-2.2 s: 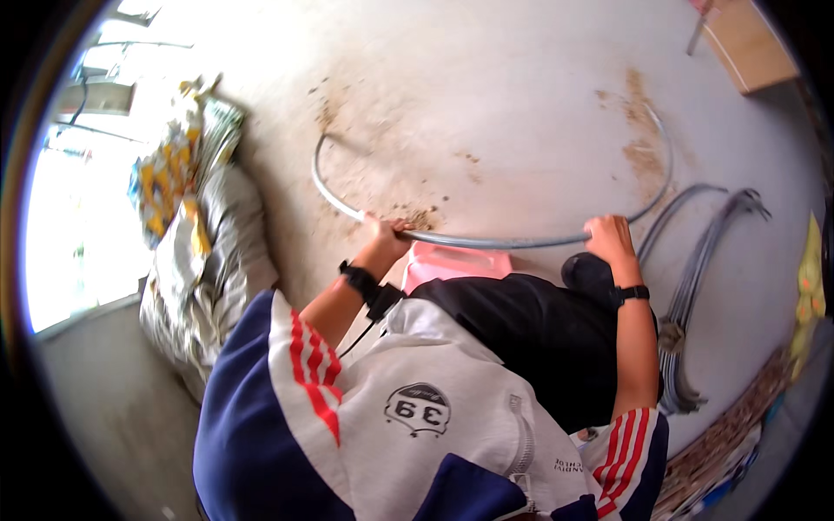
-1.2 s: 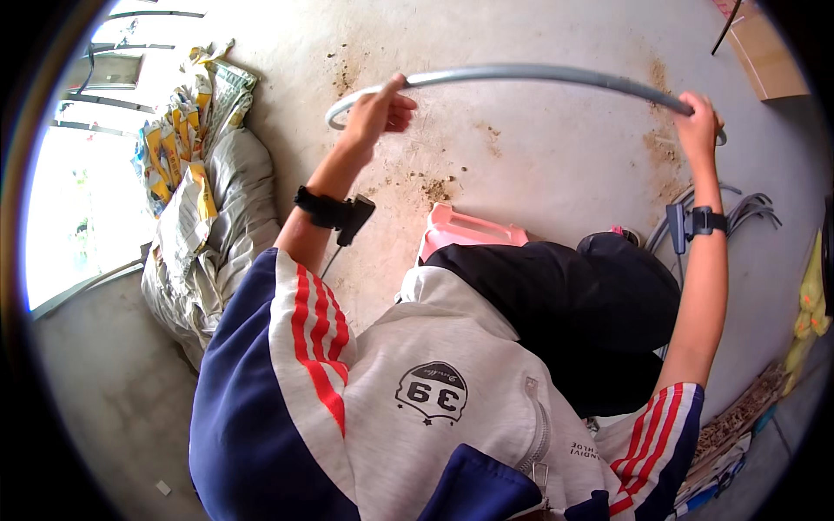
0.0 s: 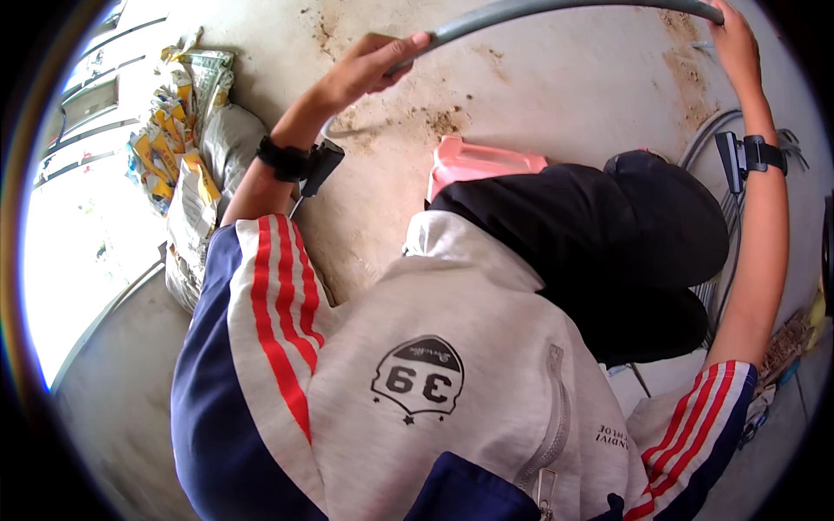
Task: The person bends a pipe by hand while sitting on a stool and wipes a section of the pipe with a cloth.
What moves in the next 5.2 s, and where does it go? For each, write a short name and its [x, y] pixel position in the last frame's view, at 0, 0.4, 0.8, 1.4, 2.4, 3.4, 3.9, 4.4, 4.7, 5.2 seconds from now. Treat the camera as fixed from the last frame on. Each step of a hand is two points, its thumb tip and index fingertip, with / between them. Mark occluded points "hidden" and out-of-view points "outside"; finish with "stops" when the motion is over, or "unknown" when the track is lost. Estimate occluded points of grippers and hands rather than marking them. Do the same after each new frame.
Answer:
curved gray metal pipe: [560, 3] [605, 16] [635, 104] [623, 129] [591, 158] [590, 146] [593, 142] [597, 146] [601, 134] [607, 150]
left hand: [425, 35]/[390, 76] [448, 55]/[416, 70] [511, 113]/[469, 103] [516, 125]/[475, 108] [508, 154]/[475, 142] [524, 132]/[490, 116] [522, 126]/[492, 109] [520, 127]/[489, 111] [522, 119]/[489, 104] [505, 144]/[475, 131]
right hand: [710, 16]/[716, 19] [734, 38]/[738, 41] [736, 93]/[744, 99] [718, 139]/[718, 132] [692, 147]/[701, 155] [705, 161]/[708, 165] [705, 152]/[710, 159] [703, 157]/[707, 164] [706, 155]/[708, 155] [699, 155]/[699, 153]

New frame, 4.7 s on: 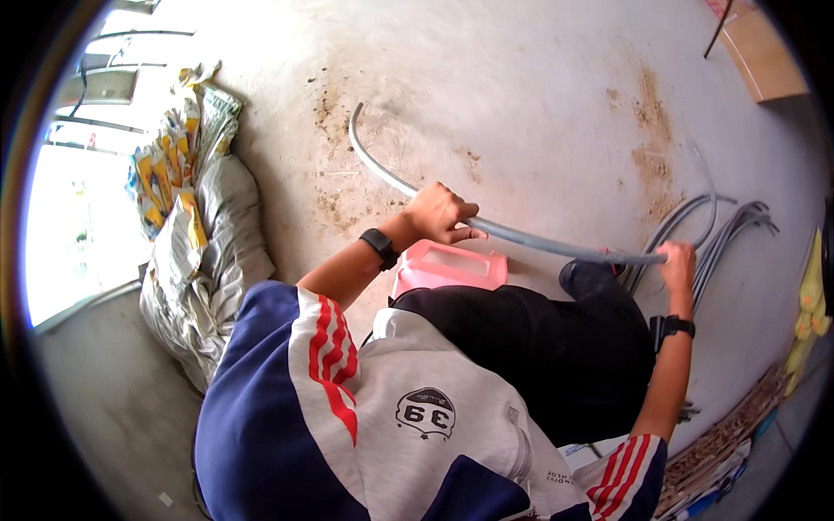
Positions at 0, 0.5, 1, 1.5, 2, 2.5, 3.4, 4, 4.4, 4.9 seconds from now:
curved gray metal pipe: [554, 246] [558, 261] [558, 253] [546, 282] [545, 268] [549, 269] [556, 280] [552, 283] [555, 261] [550, 257]
left hand: [481, 235]/[454, 219] [464, 256]/[439, 242] [475, 244]/[451, 227] [474, 276]/[454, 263] [464, 255]/[448, 240] [480, 253]/[461, 240] [465, 257]/[458, 253] [464, 266]/[459, 262] [463, 222]/[454, 219] [455, 228]/[449, 224]
right hand: [660, 254]/[662, 254] [652, 256]/[651, 254] [650, 261]/[651, 257] [635, 279]/[641, 281] [644, 258]/[647, 264] [645, 273]/[646, 274] [652, 265]/[655, 270] [652, 265]/[653, 271] [659, 259]/[661, 266] [650, 263]/[651, 265]

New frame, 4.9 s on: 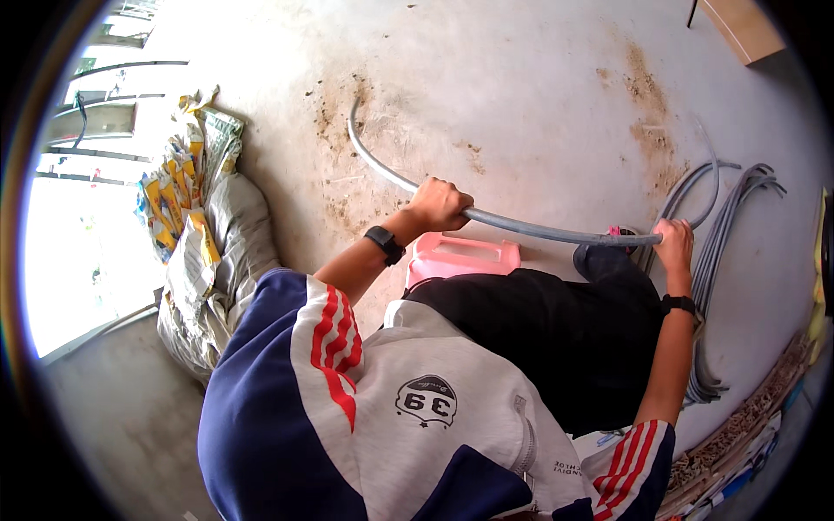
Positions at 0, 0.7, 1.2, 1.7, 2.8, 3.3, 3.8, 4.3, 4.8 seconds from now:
curved gray metal pipe: [558, 234] [558, 233] [628, 215] [660, 236] [665, 278] [663, 276] [658, 271] [662, 269] [673, 287]
left hand: [459, 215]/[453, 212] [478, 218]/[473, 214] [557, 200]/[558, 190] [573, 213]/[561, 203] [540, 130]/[520, 128] [527, 117]/[510, 115] [482, 74]/[481, 85] [614, 240]/[603, 221] [560, 228]/[552, 219]
right hand: [659, 230]/[660, 233] [639, 230]/[655, 232] [680, 231]/[682, 227] [666, 247]/[676, 240] [667, 283]/[669, 283] [661, 278]/[665, 279] [656, 276]/[661, 277] [660, 271]/[663, 271] [672, 291]/[676, 292]

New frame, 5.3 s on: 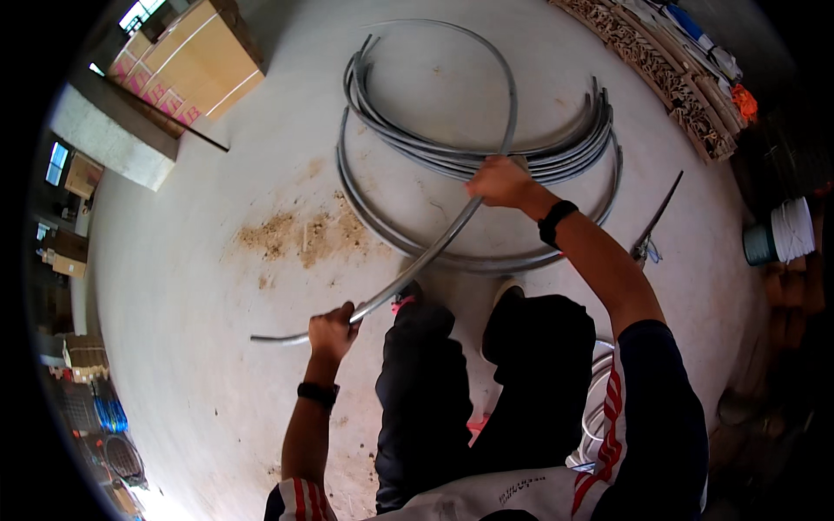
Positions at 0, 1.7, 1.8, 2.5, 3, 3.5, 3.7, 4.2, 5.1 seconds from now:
curved gray metal pipe: [472, 206] [508, 196] [508, 196] [508, 196] [508, 196] [508, 196] [510, 198] [502, 203] [512, 210]
brown wiping cloth: [519, 163] [469, 272] [468, 273] [449, 273] [452, 265] [447, 256] [444, 261] [434, 263] [445, 280]
left hand: [360, 312]/[347, 318] [451, 286]/[455, 266] [445, 287]/[449, 268] [419, 274]/[417, 272] [423, 252]/[416, 255] [434, 258]/[428, 243] [433, 266]/[430, 253] [410, 270]/[407, 260] [423, 278]/[419, 278]
right hand: [483, 193]/[481, 191] [473, 270]/[473, 257] [472, 268]/[472, 256] [485, 274]/[484, 257] [486, 259]/[492, 261] [464, 252]/[466, 243] [462, 260]/[468, 249] [473, 258]/[478, 247] [476, 278]/[478, 269]

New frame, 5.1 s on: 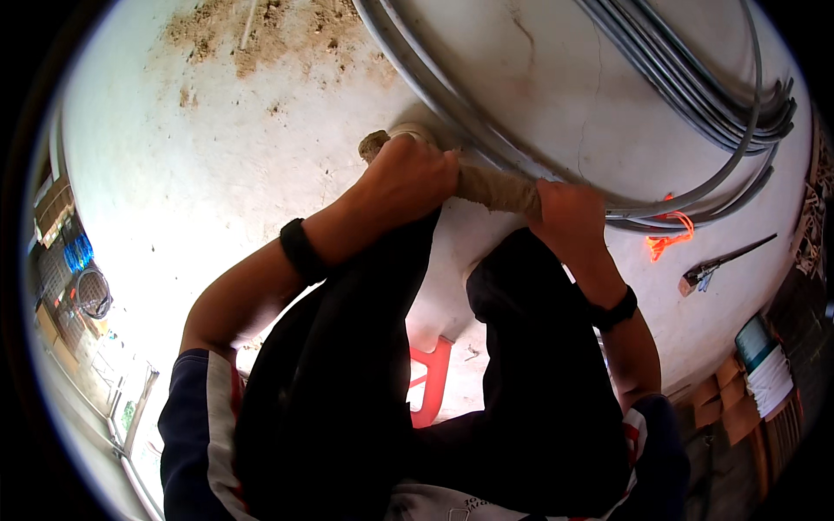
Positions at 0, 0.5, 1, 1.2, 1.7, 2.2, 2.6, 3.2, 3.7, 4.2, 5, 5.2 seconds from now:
curved gray metal pipe: [684, 199] [681, 189] [688, 176] [685, 182] [679, 184] [680, 184] [663, 189] [649, 185] [621, 165] [602, 168] [593, 154] [598, 211]
brown wiping cloth: [480, 185] [484, 166] [491, 156] [509, 167] [459, 158] [494, 160] [481, 171] [480, 174] [471, 170] [456, 181] [409, 192] [377, 214]
left hand: [439, 172]/[431, 171] [457, 164]/[452, 158] [458, 148]/[456, 144] [479, 155]/[473, 154] [414, 169]/[435, 121] [468, 189]/[494, 149] [405, 154]/[394, 145] [411, 181]/[407, 169] [440, 179]/[435, 167] [425, 195]/[422, 185] [326, 225]/[320, 216] [317, 226]/[310, 224]
right hand: [532, 208]/[544, 198] [547, 197]/[563, 187] [543, 181]/[556, 170] [529, 183]/[540, 172] [530, 191]/[547, 183] [520, 185]/[536, 181] [520, 189]/[540, 179] [523, 181]/[526, 184] [509, 172]/[513, 169] [492, 182]/[493, 180] [488, 177]/[495, 184] [452, 198]/[461, 201]

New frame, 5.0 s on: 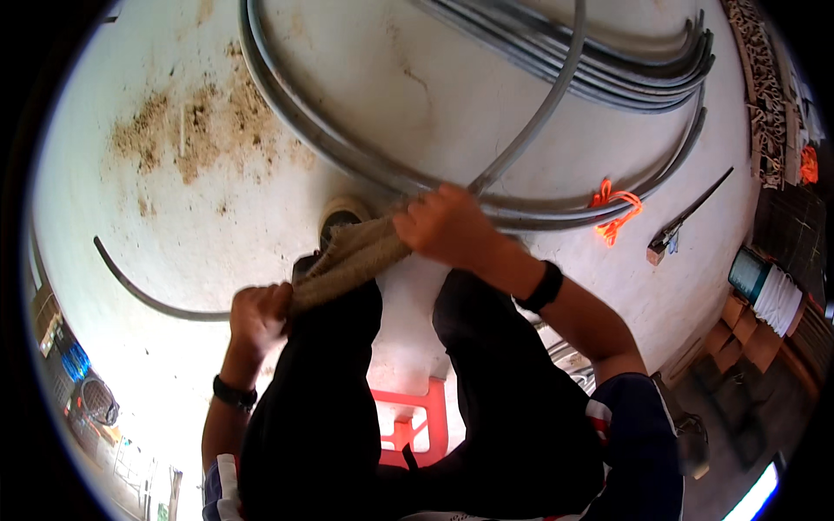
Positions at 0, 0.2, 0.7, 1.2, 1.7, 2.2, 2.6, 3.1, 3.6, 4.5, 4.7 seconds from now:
curved gray metal pipe: [480, 185] [457, 209] outside outside [210, 503] [231, 508] outside outside outside [261, 485] [277, 464]
brown wiping cloth: [349, 260] [322, 289] [244, 519] outside [201, 507] [213, 516] outside outside outside [481, 520] [544, 474]
left hand: [290, 305]/[283, 299] [279, 310]/[272, 309] [230, 503]/[219, 505] outside [198, 496]/[193, 495] [205, 501]/[198, 502] [223, 519]/outside [218, 520]/outside outside outside outside
right hand: [411, 229]/[417, 233] [378, 259]/[385, 260] outside unknown

